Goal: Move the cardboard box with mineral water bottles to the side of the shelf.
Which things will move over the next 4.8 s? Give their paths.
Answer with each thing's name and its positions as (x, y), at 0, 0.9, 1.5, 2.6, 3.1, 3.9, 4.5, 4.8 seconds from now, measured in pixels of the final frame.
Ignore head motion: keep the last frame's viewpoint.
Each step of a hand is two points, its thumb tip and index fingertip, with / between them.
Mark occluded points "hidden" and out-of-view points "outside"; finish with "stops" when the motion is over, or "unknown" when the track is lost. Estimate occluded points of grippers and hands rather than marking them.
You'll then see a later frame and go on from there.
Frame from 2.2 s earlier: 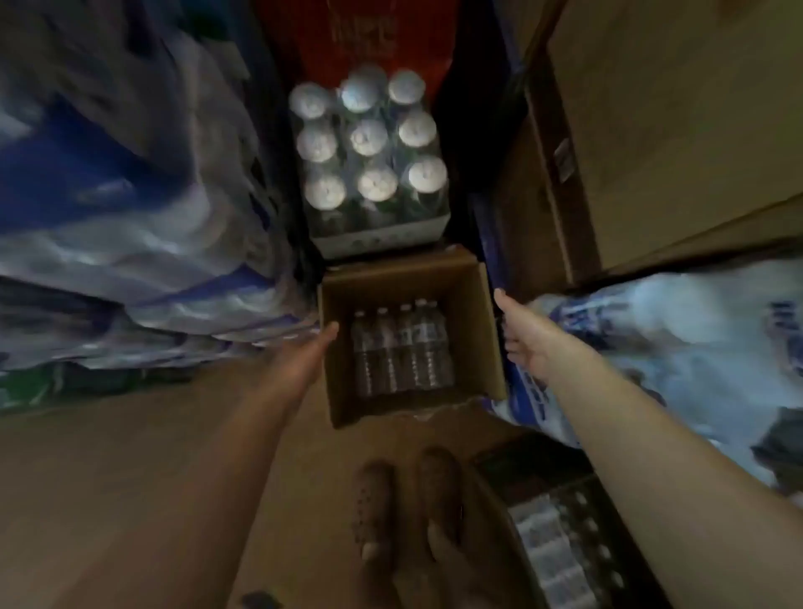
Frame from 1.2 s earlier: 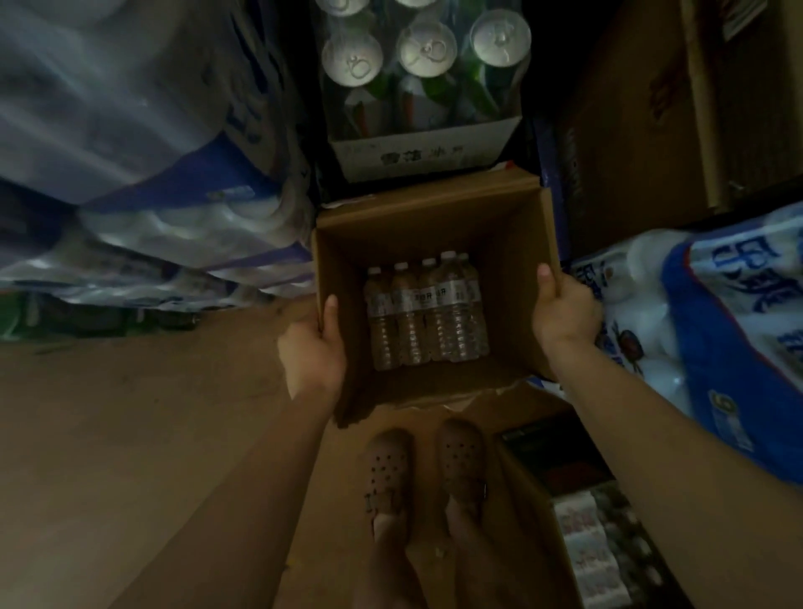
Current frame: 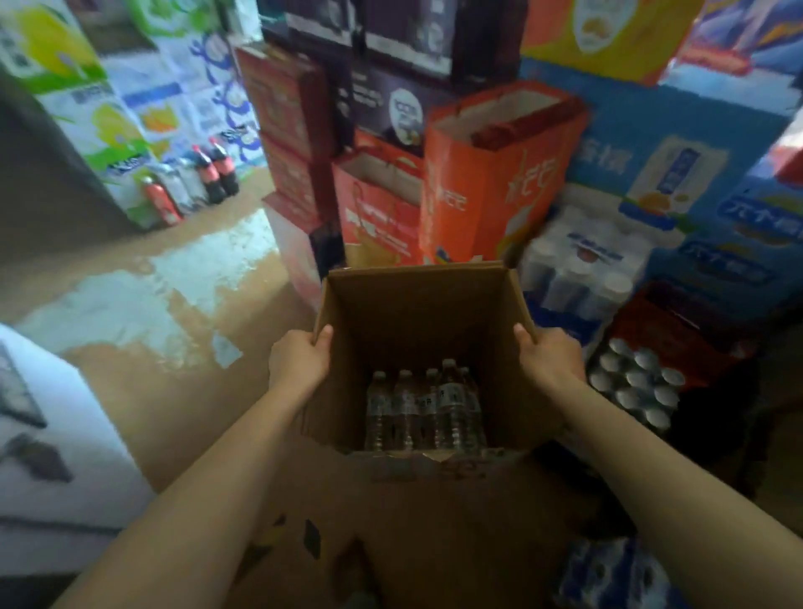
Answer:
small cardboard box with a white side and red writing: (427, 370) (126, 160) outside outside outside outside outside outside
left hand: (328, 322)/(327, 358) outside outside outside outside outside outside outside
right hand: (520, 323)/(521, 351) (154, 72)/(181, 96) (4, 5)/(36, 27) outside outside outside outside outside

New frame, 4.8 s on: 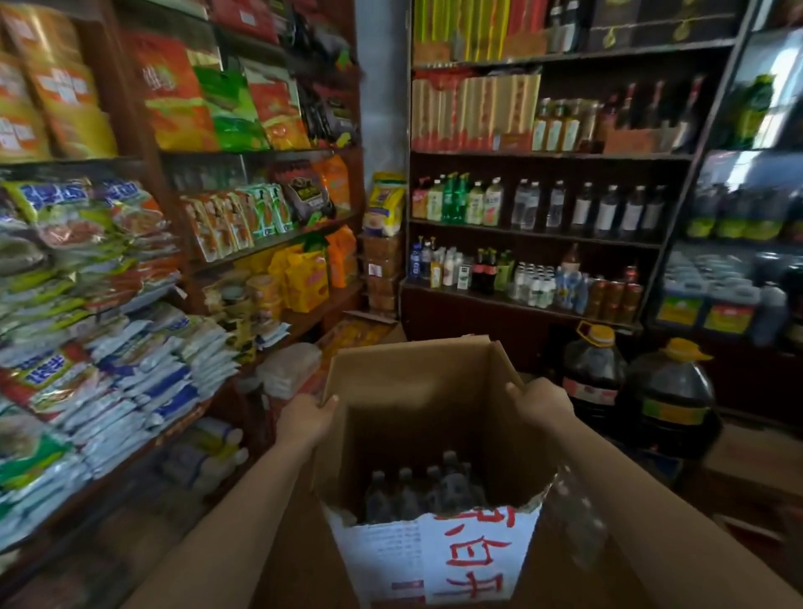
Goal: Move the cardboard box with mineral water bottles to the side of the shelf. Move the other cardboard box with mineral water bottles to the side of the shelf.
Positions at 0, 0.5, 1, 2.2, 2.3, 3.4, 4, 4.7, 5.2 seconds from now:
small cardboard box with a white side and red writing: (432, 467) (401, 354) (379, 337) (351, 393) (350, 397) (341, 335) hidden hidden hidden
left hand: (335, 392)/(328, 423) (336, 332)/(338, 347) (332, 349)/(342, 356) (329, 414)/(333, 419) (329, 417)/(334, 420) (249, 392)/(259, 390) outside unknown
right hand: (509, 381)/(514, 409) (433, 305)/(439, 321) (392, 313)/(401, 323) (363, 378)/(370, 381) (362, 380)/(369, 383) (265, 343)/(274, 346) outside unknown

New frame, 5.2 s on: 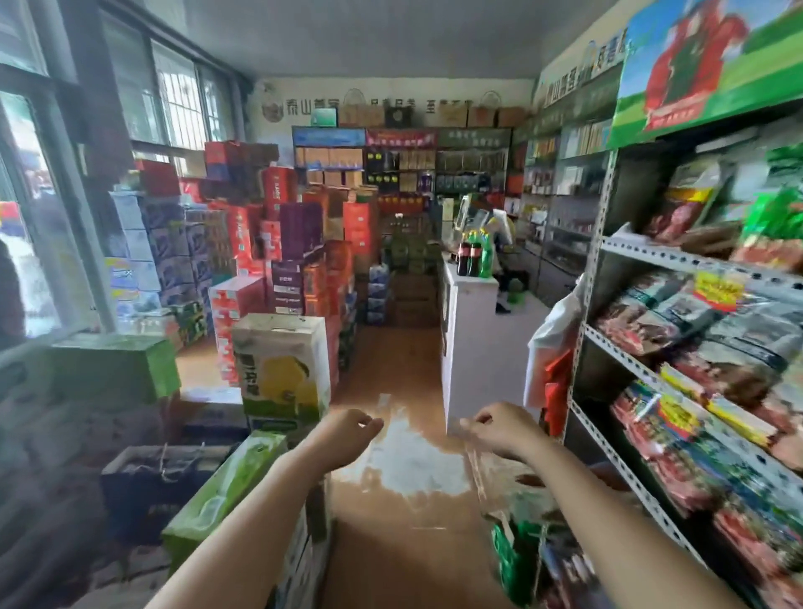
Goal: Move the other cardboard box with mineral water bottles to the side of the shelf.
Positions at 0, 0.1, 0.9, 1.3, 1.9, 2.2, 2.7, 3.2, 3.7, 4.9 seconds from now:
left hand: (383, 418)/(373, 428) (382, 384)/(376, 395) (378, 264)/(376, 272) (385, 252)/(383, 257) (395, 239)/(393, 244) (398, 233)/(396, 238) (402, 238)/(400, 243) (404, 253)/(402, 257) (401, 275)/(401, 277) (395, 299)/(393, 302)
right hand: (457, 421)/(475, 438) (445, 391)/(462, 408) (411, 265)/(416, 267) (411, 253)/(416, 256) (411, 238)/(413, 243) (413, 233)/(415, 238) (416, 237)/(418, 241) (418, 253)/(419, 257) (422, 273)/(423, 276) (428, 298)/(430, 301)

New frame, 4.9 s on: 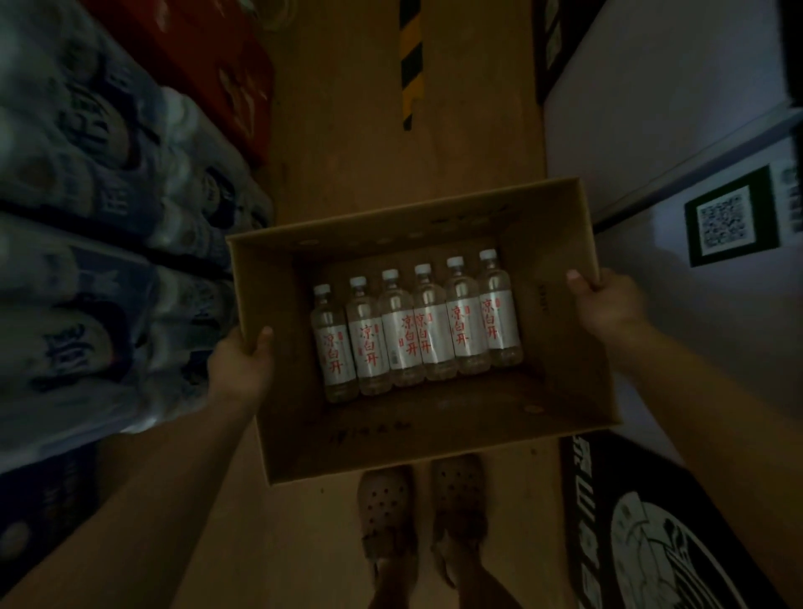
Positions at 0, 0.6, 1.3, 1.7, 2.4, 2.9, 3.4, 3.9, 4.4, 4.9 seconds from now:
wide brown cardboard box with black writing: (420, 329) (452, 333) hidden hidden hidden hidden hidden hidden hidden hidden
left hand: (265, 323)/(259, 330) outside unknown

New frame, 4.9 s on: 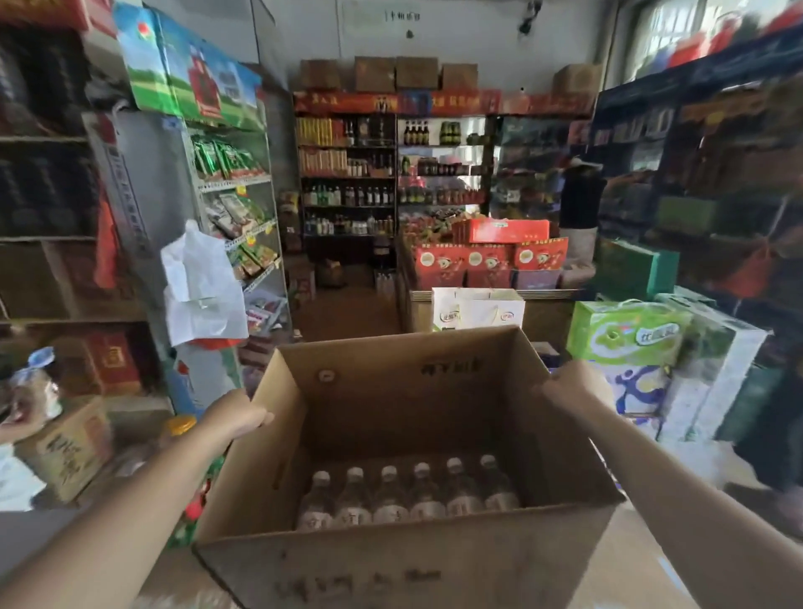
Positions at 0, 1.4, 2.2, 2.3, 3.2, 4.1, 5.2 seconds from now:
wide brown cardboard box with black writing: (408, 471) (337, 259) (353, 235) (354, 233) (345, 228) (319, 241) (308, 274)
left hand: (272, 417)/(250, 409) (294, 253)/(282, 253) (323, 235)/(318, 238) (324, 233)/(320, 236) (323, 233)/(321, 234) (307, 248)/(306, 251) (303, 281)/(302, 284)
right hand: (538, 381)/(545, 392) (379, 248)/(385, 251) (380, 228)/(383, 231) (379, 228)/(382, 230) (361, 225)/(363, 226) (322, 237)/(323, 238) (308, 269)/(310, 270)

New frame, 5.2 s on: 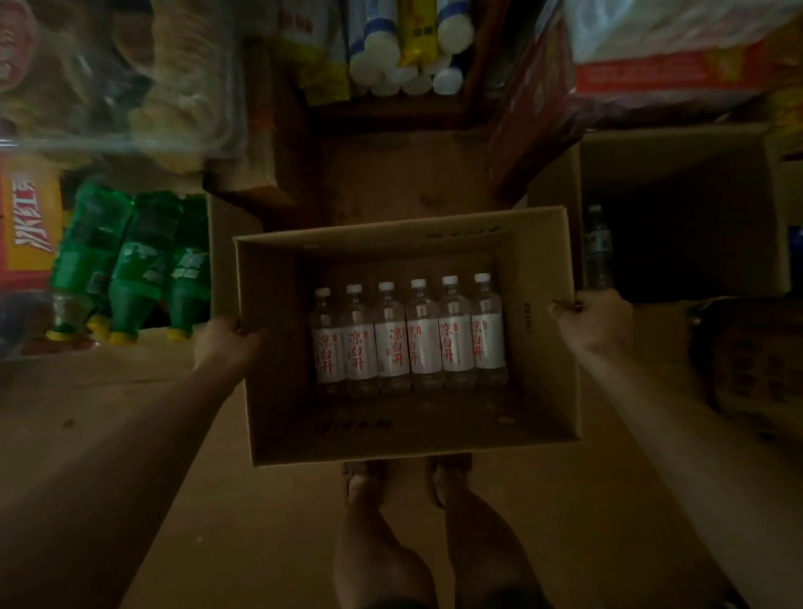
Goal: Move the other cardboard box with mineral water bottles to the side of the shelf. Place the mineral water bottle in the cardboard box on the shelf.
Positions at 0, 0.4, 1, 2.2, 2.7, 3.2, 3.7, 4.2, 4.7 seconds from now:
wide brown cardboard box with black writing: (409, 334) (406, 318) (402, 295) (396, 308) (396, 308) (396, 308) (396, 308) hidden hidden
clear water bottle with a white and red label: (423, 335) (423, 335) (423, 335) (416, 324) (425, 299) (520, 188) hidden hidden hidden
left hand: (264, 329)/(256, 325) (287, 312)/(278, 313) (295, 296)/(284, 294) (424, 271)/(413, 271) (439, 253)/(428, 241) outside unknown
right hand: (551, 300)/(557, 313) (529, 292)/(533, 301) (514, 271)/(523, 271) (417, 328)/(428, 318) (423, 323)/(440, 295) (543, 242)/(574, 189) unknown

